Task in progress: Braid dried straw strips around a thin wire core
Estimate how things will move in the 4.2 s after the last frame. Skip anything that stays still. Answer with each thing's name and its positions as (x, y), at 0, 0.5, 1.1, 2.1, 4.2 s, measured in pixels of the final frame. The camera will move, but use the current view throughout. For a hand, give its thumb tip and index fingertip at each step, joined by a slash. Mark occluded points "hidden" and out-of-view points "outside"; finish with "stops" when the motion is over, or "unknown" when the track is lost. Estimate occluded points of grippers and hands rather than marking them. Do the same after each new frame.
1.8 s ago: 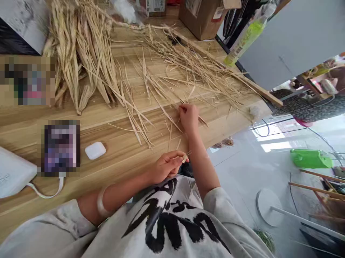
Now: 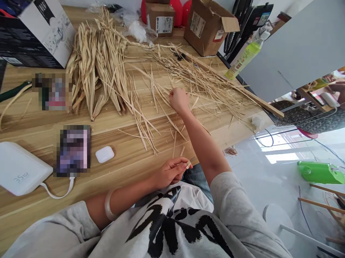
small straw braid on wire core: (188, 165) (184, 158) stops
long dried straw strip: (174, 87) (220, 81) (222, 213) (220, 228) (232, 174)
left hand: (192, 163)/(190, 169) (187, 159)/(187, 162) (190, 160)/(188, 161) (189, 158)/(187, 158) (184, 159)/(185, 162)
right hand: (173, 95)/(169, 97) (186, 112)/(186, 110) (186, 179)/(186, 181) (181, 172)/(178, 171) (186, 158)/(190, 159)

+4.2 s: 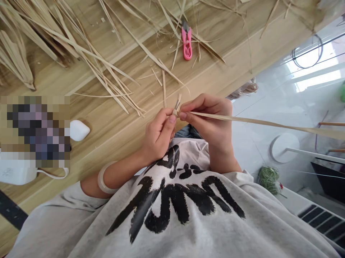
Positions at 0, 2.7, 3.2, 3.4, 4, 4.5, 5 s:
long dried straw strip: (259, 122) (254, 121) (231, 179) (231, 181) (198, 100) (205, 98) (230, 92)
right hand: (176, 114)/(183, 113) (182, 117)/(183, 115) (177, 117)/(181, 118) (179, 114)/(182, 117) (196, 100)/(188, 101) (214, 95)/(213, 89) (221, 96)/(221, 95)

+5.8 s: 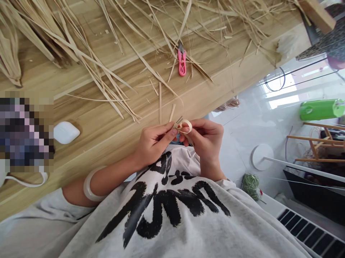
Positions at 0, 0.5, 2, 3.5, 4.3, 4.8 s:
small straw braid on wire core: (176, 125) (177, 126) (177, 127) (172, 125) (171, 124) (169, 123)
long dried straw strip: (188, 125) (183, 125) (193, 148) (189, 150) (183, 154) (185, 152)
left hand: (179, 131)/(181, 138) (178, 131)/(181, 137) (179, 132)/(177, 117) (174, 127)/(170, 122) (176, 127)/(169, 124) (174, 127)/(169, 125)
right hand: (182, 129)/(182, 128) (179, 132)/(179, 135) (180, 136)/(183, 134) (177, 130)/(179, 135) (173, 124)/(174, 131) (174, 124)/(172, 130)

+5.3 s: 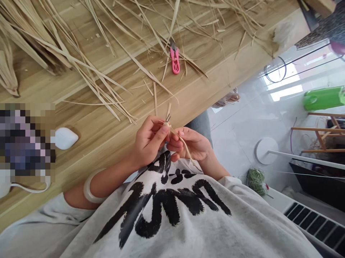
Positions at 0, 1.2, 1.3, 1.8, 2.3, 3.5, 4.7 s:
long dried straw strip: (186, 147) (186, 153) (186, 154) (176, 120) (173, 115) (172, 118) (173, 127)
right hand: (175, 136)/(176, 141) (192, 160)/(188, 161) (194, 165)/(181, 157) (172, 135)/(173, 134) (174, 122)/(174, 129) (176, 127)/(166, 127) (179, 134)/(177, 136)

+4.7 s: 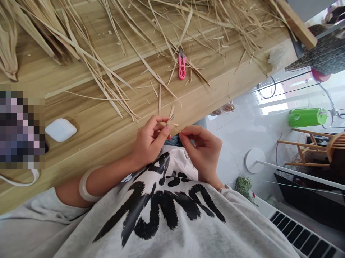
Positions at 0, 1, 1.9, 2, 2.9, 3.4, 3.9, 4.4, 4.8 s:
long dried straw strip: (177, 129) (183, 156) (186, 158) (187, 160) (183, 175) (246, 183) (199, 189) (206, 194) (196, 193)
left hand: (172, 127)/(169, 122) (176, 130)/(176, 127) (174, 126)/(175, 126) (174, 126)/(175, 126) (173, 125)/(169, 124) (172, 125)/(168, 128) (175, 125)/(168, 123) (172, 124)/(165, 126) (172, 124)/(166, 123)
right hand: (182, 135)/(180, 137) (176, 128)/(176, 131) (174, 132)/(176, 125) (172, 137)/(176, 130) unknown

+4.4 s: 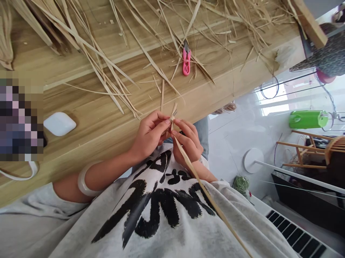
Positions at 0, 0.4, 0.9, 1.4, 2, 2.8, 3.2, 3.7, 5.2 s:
long dried straw strip: (208, 193) (197, 193) (204, 189) (219, 187) (204, 185) (185, 114) (212, 110) (198, 116) (183, 121)
left hand: (175, 122)/(168, 124) (175, 122)/(169, 120) (171, 120)/(170, 119) (181, 123)/(174, 123) (177, 122)/(174, 116) (179, 121)/(172, 124) (181, 121)/(171, 123) (183, 122)/(172, 124) (181, 126)/(175, 126)

